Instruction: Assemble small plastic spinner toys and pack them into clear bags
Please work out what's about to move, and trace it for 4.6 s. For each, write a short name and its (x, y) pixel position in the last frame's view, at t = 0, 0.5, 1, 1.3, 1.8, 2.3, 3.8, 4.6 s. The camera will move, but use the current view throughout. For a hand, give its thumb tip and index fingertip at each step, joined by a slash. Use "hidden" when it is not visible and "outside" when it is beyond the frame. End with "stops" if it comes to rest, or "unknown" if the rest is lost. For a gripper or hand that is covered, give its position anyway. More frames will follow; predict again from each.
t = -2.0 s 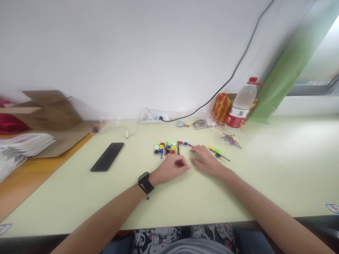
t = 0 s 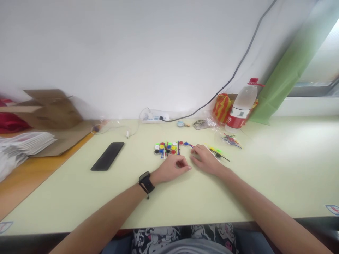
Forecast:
blue plastic spinner disc: (186, 143) (190, 147) (187, 167) (186, 167) (185, 165) (184, 161) (186, 163) (185, 154)
blue plastic spinner arrow: (192, 147) (196, 152) (194, 164) (190, 162) (184, 166) (184, 161) (187, 162) (189, 159)
left hand: (191, 169)/(187, 171) (191, 167)/(188, 170) (191, 170)/(191, 163) (192, 172)/(189, 168) (193, 171)/(194, 167) (191, 166)/(192, 166) (191, 167)/(190, 165) (188, 158)/(185, 154)
right hand: (193, 158)/(193, 156) (193, 157)/(198, 161) (191, 167)/(208, 166) (195, 168)/(206, 171) (193, 169)/(192, 173) (192, 162)/(193, 164) (190, 161)/(191, 162) (196, 150)/(193, 143)

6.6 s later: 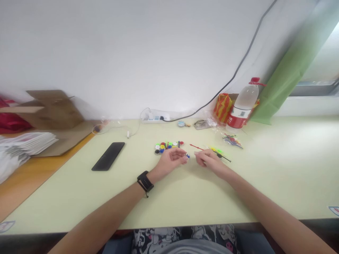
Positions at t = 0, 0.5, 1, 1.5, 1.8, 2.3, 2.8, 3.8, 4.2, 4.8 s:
right hand: (194, 153)/(204, 167) (190, 159)/(192, 159) (196, 154)/(205, 168) (192, 156)/(189, 154) (194, 152)/(190, 158) (191, 157)/(194, 161) (194, 155)/(190, 143) (189, 160)/(192, 164) (192, 155)/(192, 154) (193, 157)/(190, 140)

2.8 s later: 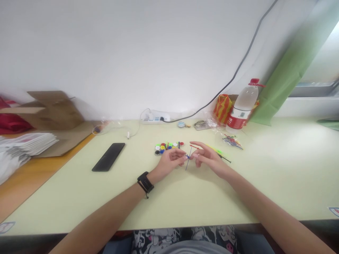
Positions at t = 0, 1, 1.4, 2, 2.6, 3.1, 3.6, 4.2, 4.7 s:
right hand: (194, 155)/(190, 144) (190, 161)/(192, 165) (192, 155)/(192, 154) (194, 158)/(191, 140) (191, 160)/(197, 167) (192, 158)/(188, 147) (193, 160)/(196, 137) (192, 156)/(196, 158) (193, 156)/(190, 146)

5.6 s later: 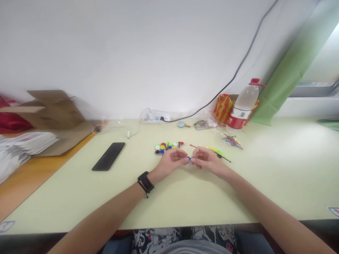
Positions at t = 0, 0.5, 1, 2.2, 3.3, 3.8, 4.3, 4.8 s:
right hand: (191, 159)/(196, 160) (194, 153)/(191, 151) (191, 158)/(196, 158) (191, 157)/(192, 157) (190, 160)/(193, 159) (194, 154)/(195, 166) (191, 159)/(193, 159) (191, 161)/(192, 162)

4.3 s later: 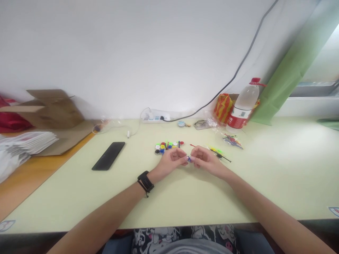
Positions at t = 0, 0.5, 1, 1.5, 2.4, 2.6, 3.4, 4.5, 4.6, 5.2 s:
blue plastic spinner disc: (189, 159) (190, 158) (203, 153) (208, 153) (220, 153) stops
blue plastic spinner arrow: (190, 159) (191, 159) (202, 153) (208, 152) (220, 151) stops
red plastic spinner arrow: (193, 145) (193, 145) (193, 145) (193, 145) (196, 157) (196, 157) (197, 150) (192, 143) (192, 143) (188, 143)
left hand: (189, 159)/(186, 157) (190, 159)/(189, 158) (193, 165)/(190, 167) (193, 166)/(191, 169) stops
right hand: (191, 159)/(193, 158) (192, 160)/(193, 162) (205, 159)/(200, 152) (215, 153)/(204, 148) (202, 155)/(196, 156) (200, 160)/(196, 158) (202, 155)/(193, 155) (193, 148)/(191, 151) (195, 147)/(192, 150) (192, 147)/(190, 150)

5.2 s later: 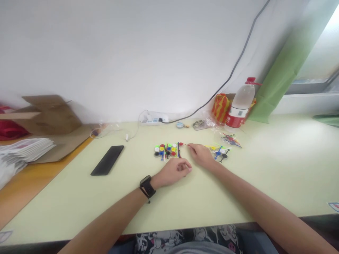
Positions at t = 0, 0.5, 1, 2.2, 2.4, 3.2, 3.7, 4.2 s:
red plastic spinner disc: (181, 144) (182, 145) (187, 150) (184, 161) (184, 161) (183, 159) (184, 153) (182, 154)
red plastic spinner arrow: (187, 145) (187, 146) (194, 150) (185, 162) (184, 162) (183, 160) (185, 154) (183, 153)
left hand: (193, 170)/(192, 172) (193, 170)/(192, 172) (185, 160)/(186, 157) (189, 165)/(189, 162) (189, 166)/(190, 162) (187, 163)/(186, 161) (185, 156)/(184, 152) (184, 155)/(182, 152)
right hand: (191, 148)/(189, 151) (192, 150)/(188, 150) (200, 151)/(201, 157) (192, 163)/(196, 169) (191, 163)/(194, 169) (190, 158)/(188, 155) (192, 147)/(187, 141) (193, 146)/(205, 160)

